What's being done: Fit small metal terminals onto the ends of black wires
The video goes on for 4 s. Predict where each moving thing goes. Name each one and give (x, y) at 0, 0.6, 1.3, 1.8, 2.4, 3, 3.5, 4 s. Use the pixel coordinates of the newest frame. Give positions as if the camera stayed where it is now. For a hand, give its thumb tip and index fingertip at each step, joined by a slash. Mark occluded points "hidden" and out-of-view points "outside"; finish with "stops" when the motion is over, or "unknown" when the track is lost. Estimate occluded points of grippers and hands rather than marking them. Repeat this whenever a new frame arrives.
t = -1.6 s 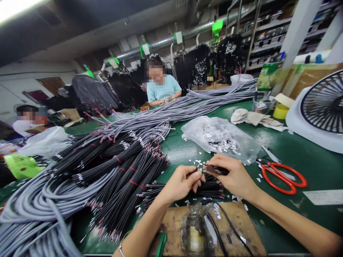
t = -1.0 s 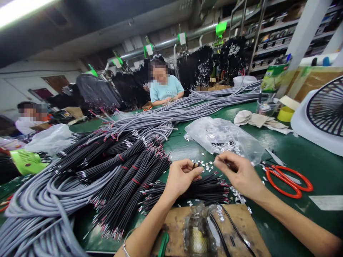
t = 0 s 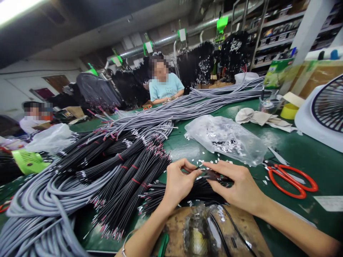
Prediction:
small dark thread snips: (217, 176) (215, 171) (212, 171) (220, 170) (224, 167) (227, 170) (228, 177) (228, 169)
left hand: (201, 171)/(195, 173) (203, 169)/(196, 174) (203, 172)/(196, 176) (208, 178)/(208, 179) (204, 170)/(199, 172) (208, 195)/(203, 180) (209, 194)/(205, 182) (213, 181)/(208, 185)
right hand: (211, 177)/(202, 164) (215, 170)/(210, 159) (212, 173)/(207, 164) (211, 170)/(210, 171) (213, 164)/(213, 169) (220, 170)/(217, 174) (224, 184)/(225, 186) (220, 169)/(221, 173)

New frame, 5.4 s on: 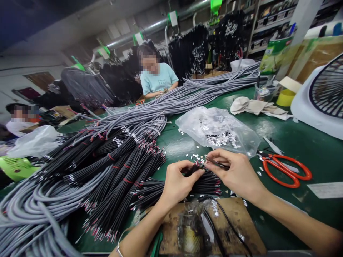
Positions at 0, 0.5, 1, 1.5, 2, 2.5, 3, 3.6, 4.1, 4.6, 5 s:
small dark thread snips: (217, 163) (217, 166) (221, 162) (222, 158) (218, 159) (215, 166) (214, 167) (216, 168) (230, 149) (221, 163) (223, 165)
bundle of black wires with pink and white tips: (177, 187) (176, 188) (182, 187) (180, 184) (102, 181) (104, 192) stops
bundle of black wires with white tips: (100, 164) (100, 164) (100, 164) (100, 164) (100, 164) (100, 164) (103, 161) (168, 187) (166, 178) (169, 179) (170, 179)
left hand: (204, 170)/(200, 174) (203, 173)/(199, 174) (205, 196)/(197, 172) (199, 186)/(192, 174) (125, 160)/(116, 148) (137, 174)/(122, 160) (120, 155)/(116, 151) (189, 192)/(180, 177) (204, 162)/(198, 167) (204, 166)/(198, 168) (199, 167)/(195, 170)
right hand: (207, 164)/(206, 161) (213, 167)/(204, 162) (212, 163)/(209, 162) (215, 160)/(212, 156) (215, 161)/(208, 156) (215, 167)/(205, 164) (215, 168)/(205, 163) (202, 170)/(203, 184) (220, 148)/(215, 144) (206, 163)/(206, 167) (208, 161)/(203, 167)

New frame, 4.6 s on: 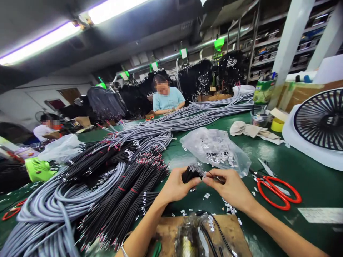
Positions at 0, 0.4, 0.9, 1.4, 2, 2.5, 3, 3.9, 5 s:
small dark thread snips: (217, 179) (218, 180) (216, 183) (208, 178) (209, 178) (206, 180) (219, 181) (227, 169) (213, 188)
bundle of black wires with white tips: (173, 188) (174, 187) (171, 188) (170, 189) (170, 191) (171, 191) (169, 190) (168, 191) (166, 193)
left hand: (202, 180)/(197, 182) (198, 180)/(194, 183) (197, 182)/(188, 185) (193, 181)/(189, 186) (190, 185)/(188, 187) (188, 188)/(186, 189) (194, 183)/(191, 188) (197, 181)/(190, 184) (195, 184)/(185, 186)
right hand: (204, 178)/(204, 182) (205, 176)/(201, 181) (205, 181)/(202, 174) (212, 180)/(207, 170) (213, 180)/(209, 170) (210, 182)/(206, 172) (205, 181)/(203, 175) (217, 169)/(214, 165) (206, 185)/(198, 178)

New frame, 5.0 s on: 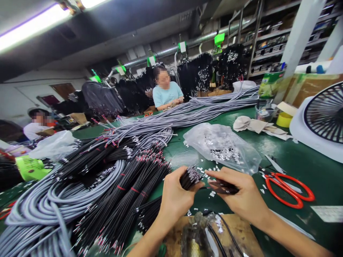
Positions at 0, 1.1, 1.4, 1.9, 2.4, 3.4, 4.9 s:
small dark thread snips: (222, 186) (220, 185) (221, 186) (218, 184) (219, 184) (211, 179) (206, 179)
left hand: (201, 183)/(191, 185) (197, 182)/(190, 187) (198, 184)/(190, 190) (197, 185)/(187, 191) (201, 188)/(195, 188) (191, 180)/(184, 189) (193, 180)/(184, 187)
right hand: (214, 184)/(206, 176) (215, 186)/(205, 178) (216, 187)/(206, 184) (211, 185)/(204, 185) (213, 184)/(205, 181) (211, 179)/(207, 171) (209, 181)/(204, 173)

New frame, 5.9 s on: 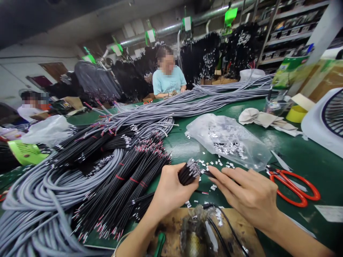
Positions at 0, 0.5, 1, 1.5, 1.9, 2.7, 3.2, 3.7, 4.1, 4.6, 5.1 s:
small dark thread snips: (211, 175) (210, 176) (225, 182) (227, 200) (223, 192) (220, 175) (210, 191) (224, 175) (220, 183) (221, 183) (221, 187)
bundle of black wires with white tips: (171, 188) (173, 189) (173, 188) (178, 198) (175, 196) (174, 193) (167, 187) (174, 191) (175, 194) stops
left hand: (194, 179)/(187, 184) (196, 180)/(188, 185) (199, 182)/(192, 187) (209, 201)/(200, 202) (210, 203)/(203, 199) (197, 182)/(197, 185) (192, 169)/(191, 171) (201, 178)/(198, 182) (198, 184)/(195, 191) (195, 186)/(198, 189) (193, 184)/(193, 191)
right hand: (216, 178)/(210, 168) (216, 179)/(210, 170) (218, 178)/(210, 169) (228, 197)/(226, 204) (214, 199)/(220, 205) (207, 178)/(213, 185) (199, 194)/(202, 197) (207, 175)/(205, 177) (214, 181)/(204, 177) (215, 181)/(205, 176) (213, 191)/(207, 191)

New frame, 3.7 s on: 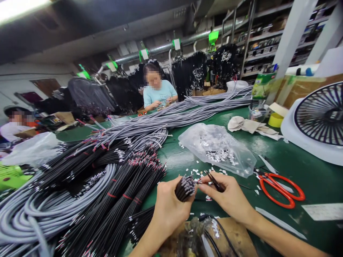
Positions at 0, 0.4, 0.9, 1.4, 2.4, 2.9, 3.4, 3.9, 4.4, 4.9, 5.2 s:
small dark thread snips: (216, 183) (213, 192) (213, 191) (213, 196) (199, 189) (200, 189) (200, 190) (214, 189) (211, 193) (223, 175) (211, 195)
bundle of black wires with white tips: (168, 204) (169, 208) (169, 208) (169, 210) (161, 197) (162, 197) (164, 199) (168, 200) (170, 204) (169, 193) (168, 196)
left hand: (194, 188)/(192, 192) (192, 195)/(189, 203) (189, 197)/(192, 200) (187, 195)/(187, 203) (192, 187)/(186, 192) (192, 188)/(186, 194) (192, 190)/(186, 195) (199, 193)/(195, 194) (197, 192)/(191, 196) (195, 182)/(188, 186) (194, 188)/(188, 192)
right hand: (199, 185)/(199, 187) (207, 190)/(197, 186) (208, 190)/(197, 186) (207, 201)/(201, 202) (205, 195)/(198, 184) (204, 196)/(199, 185) (204, 194)/(197, 188) (202, 190)/(199, 186) (208, 193)/(203, 196) (215, 172)/(208, 161) (202, 195)/(201, 201)

